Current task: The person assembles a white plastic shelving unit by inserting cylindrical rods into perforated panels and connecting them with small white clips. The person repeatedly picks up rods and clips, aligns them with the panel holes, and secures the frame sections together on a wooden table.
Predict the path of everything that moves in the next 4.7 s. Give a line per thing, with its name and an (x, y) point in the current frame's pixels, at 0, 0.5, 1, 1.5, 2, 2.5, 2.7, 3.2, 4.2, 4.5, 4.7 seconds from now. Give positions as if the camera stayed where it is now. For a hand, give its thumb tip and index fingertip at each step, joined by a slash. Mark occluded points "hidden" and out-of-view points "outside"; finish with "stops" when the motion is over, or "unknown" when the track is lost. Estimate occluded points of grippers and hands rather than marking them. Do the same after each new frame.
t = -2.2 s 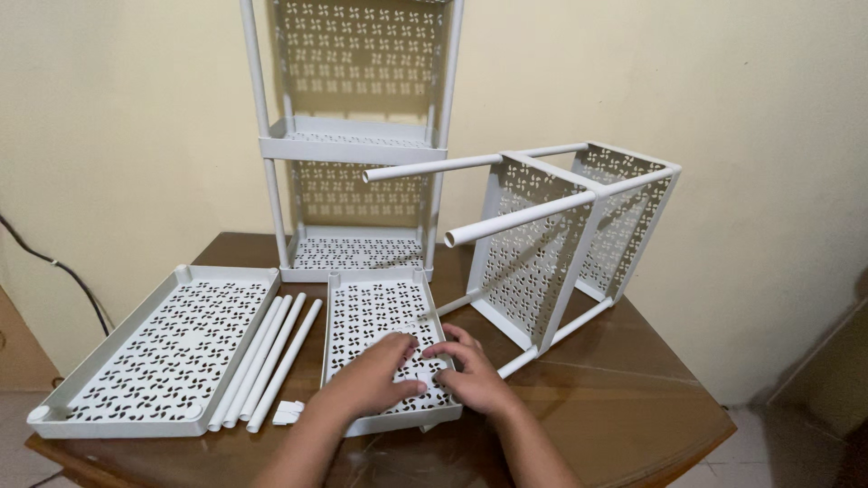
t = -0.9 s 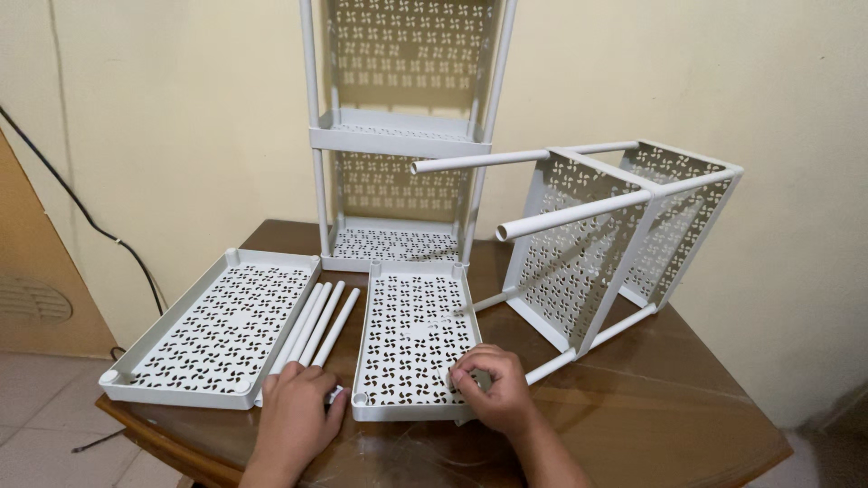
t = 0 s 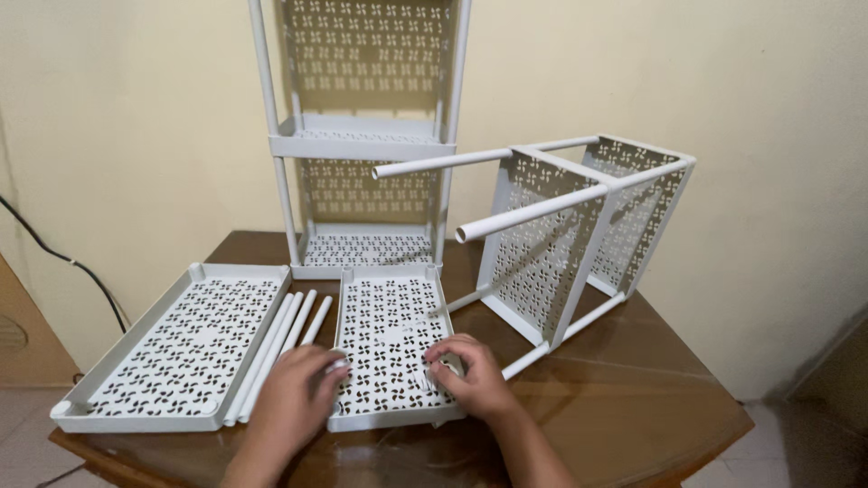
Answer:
narrow white perforated tray: (392, 339) (392, 339) (392, 339) (388, 339) (375, 346) (372, 346) (374, 344) (366, 338) (358, 342) stops
bunch of small white clips: (338, 365) (407, 381) (416, 380) (367, 389) stops
left hand: (343, 374)/(339, 359) (411, 385)/(408, 375) (411, 385)/(407, 373) (315, 346)/(309, 335) (325, 372)/(314, 349) (362, 441)/(351, 406) (354, 430)/(331, 422) (350, 416)/(321, 406) (273, 394)/(270, 379) (277, 424)/(268, 398) (277, 431)/(269, 402)
right hand: (435, 367)/(432, 360) (428, 387)/(423, 362) (428, 385)/(423, 348) (436, 377)/(439, 328) (429, 388)/(428, 332) (472, 371)/(501, 334) (487, 375)/(499, 347) (527, 363)/(523, 338) (452, 369)/(446, 355) (352, 389)/(346, 385) (311, 402)/(305, 398)

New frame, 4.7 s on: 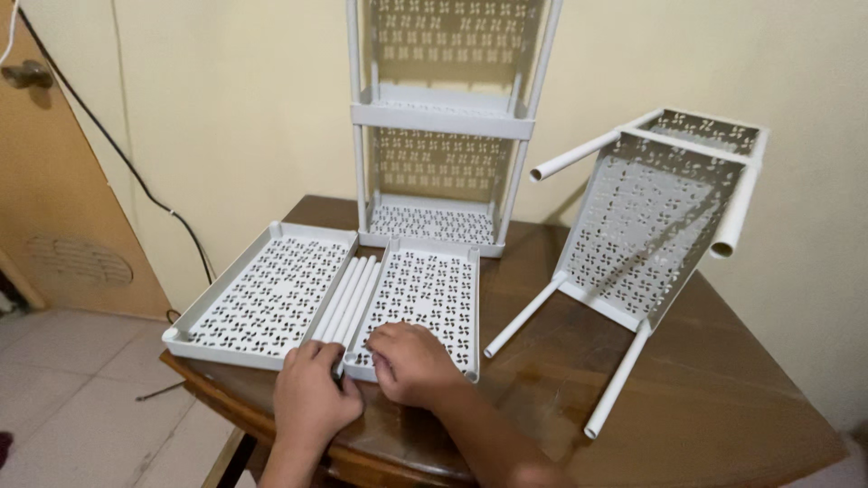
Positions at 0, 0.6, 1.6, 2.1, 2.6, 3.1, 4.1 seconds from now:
white plastic rod: (358, 310) (360, 311) (452, 301) (475, 300) (475, 296) (479, 297) (480, 303)
left hand: (346, 379)/(340, 352) (340, 366)/(338, 337) (440, 328)/(441, 314) (462, 358)/(463, 332) (445, 350)/(450, 329) (440, 352)/(435, 349) (444, 342)/(437, 341)
right hand: (378, 358)/(374, 353) (389, 353)/(385, 342) (462, 302)/(466, 287) (469, 317)/(470, 310) (455, 331)/(466, 320) (463, 335)/(460, 330) (453, 323)/(454, 317)

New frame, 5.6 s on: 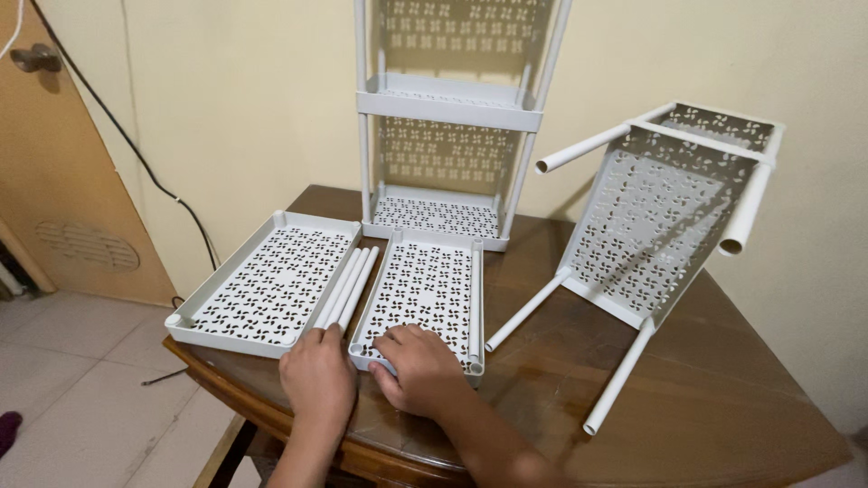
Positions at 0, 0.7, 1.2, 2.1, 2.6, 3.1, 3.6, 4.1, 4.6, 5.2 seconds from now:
white plastic rod: (353, 301) (373, 277) (470, 287) (470, 293) (474, 291) (474, 290) (468, 287) stops
left hand: (337, 350)/(335, 333) (347, 321)/(352, 308) (458, 323)/(456, 313) (451, 354)/(456, 327) (462, 362)/(461, 334) (458, 352)/(461, 331) (393, 313)/(399, 307) (371, 321)/(353, 307) (377, 318)/(354, 328) (379, 324)/(357, 338)
right hand: (374, 369)/(378, 350) (408, 319)/(408, 302) (464, 307)/(460, 298) (468, 331)/(463, 323) (467, 333)/(466, 325) (467, 334)/(464, 327) (437, 334)/(431, 325) (406, 358)/(403, 344) stops

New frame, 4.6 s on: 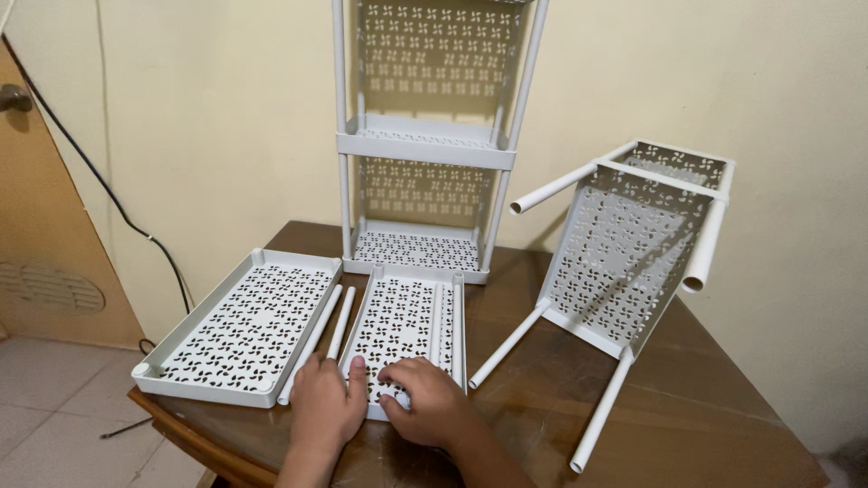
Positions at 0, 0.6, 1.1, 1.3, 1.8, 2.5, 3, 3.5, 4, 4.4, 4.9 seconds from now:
white plastic rod: (336, 339) (334, 340) (336, 343) (335, 342) (335, 341) (366, 294) (446, 322) (441, 332) stops
left hand: (359, 358)/(335, 368) (361, 364)/(339, 379) (363, 371)/(337, 373) (361, 378)/(342, 373) (358, 378)/(337, 372) (365, 367)/(361, 331) (434, 351)/(425, 327) (428, 357)/(430, 344) (428, 362)/(432, 343) stops
right hand: (384, 401)/(384, 381) (383, 403)/(383, 383) (386, 401)/(387, 383) (390, 395)/(390, 384) (393, 391)/(391, 384) (422, 357)/(419, 342) (443, 353)/(446, 328) (442, 357)/(444, 344) (448, 363)/(444, 349) (437, 394)/(438, 343) (439, 389)/(439, 342)

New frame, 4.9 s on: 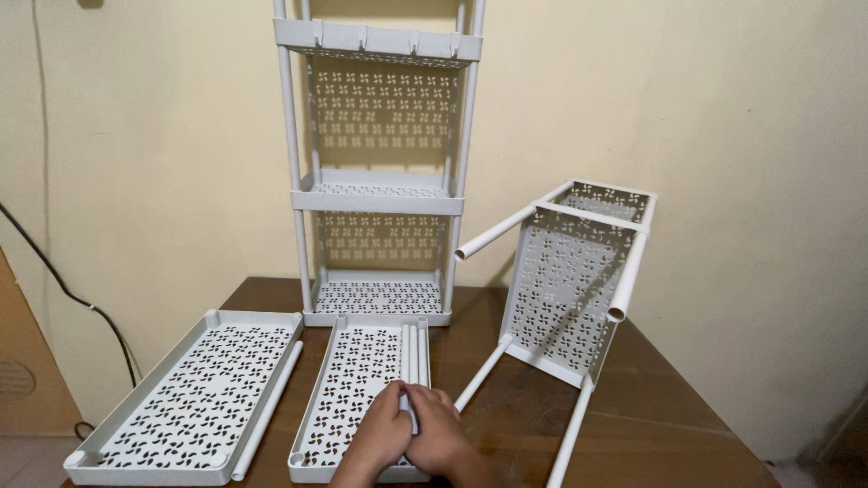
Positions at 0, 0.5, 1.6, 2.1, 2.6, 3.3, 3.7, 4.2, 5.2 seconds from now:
white plastic rod: (269, 408) (269, 408) (269, 408) (268, 402) (281, 404) (296, 401) (354, 361) (399, 367) (393, 374)
left hand: (399, 411)/(405, 385) (407, 413)/(405, 384) (285, 441)/(282, 413) (291, 466)/(274, 428) (287, 465)/(272, 427) (282, 451)/(272, 442) (351, 406)/(351, 377) (403, 400)/(390, 380) (396, 432)/(402, 393)
right hand: (410, 433)/(408, 384) (407, 426)/(405, 401) (353, 460)/(339, 443) (339, 487)/(315, 466) (336, 487)/(315, 464) (359, 449)/(349, 444) (426, 401)/(426, 387) (420, 410)/(421, 394) (422, 410)/(421, 393)

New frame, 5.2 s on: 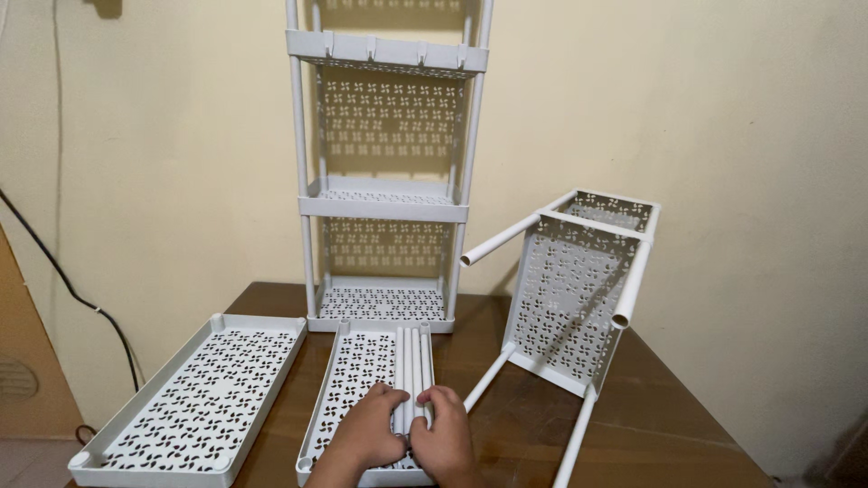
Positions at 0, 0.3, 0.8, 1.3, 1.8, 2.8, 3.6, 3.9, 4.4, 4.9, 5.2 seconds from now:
narrow white perforated tray: (374, 399) (374, 399) (374, 399) (360, 396) (339, 397) (333, 393) stops
partly assembled two-tier white rack: (574, 301) (574, 301) (574, 301) (574, 301) (574, 301) (574, 301) (558, 295) (553, 301) (564, 309) (568, 310) (576, 315)
white plastic rod: (399, 380) (398, 379) (319, 388) stops
left hand: (399, 440)/(405, 400) (397, 437)/(405, 398) (382, 402)/(389, 388) (294, 423)/(261, 406) (267, 432)/(263, 402) (436, 468)/(433, 460) (486, 449)/(487, 435) (468, 445)/(471, 435) (443, 443)/(458, 427) (439, 438)/(450, 424) (438, 431)/(441, 418)
right hand: (425, 417)/(424, 401) (424, 417)/(424, 400) (419, 419)/(417, 407) (402, 431)/(402, 415) (366, 467)/(381, 410) (465, 438)/(451, 414) (576, 424)/(564, 398) (569, 409)/(588, 376) (564, 407)/(585, 379) (557, 407)/(569, 392) (556, 415)/(568, 403)

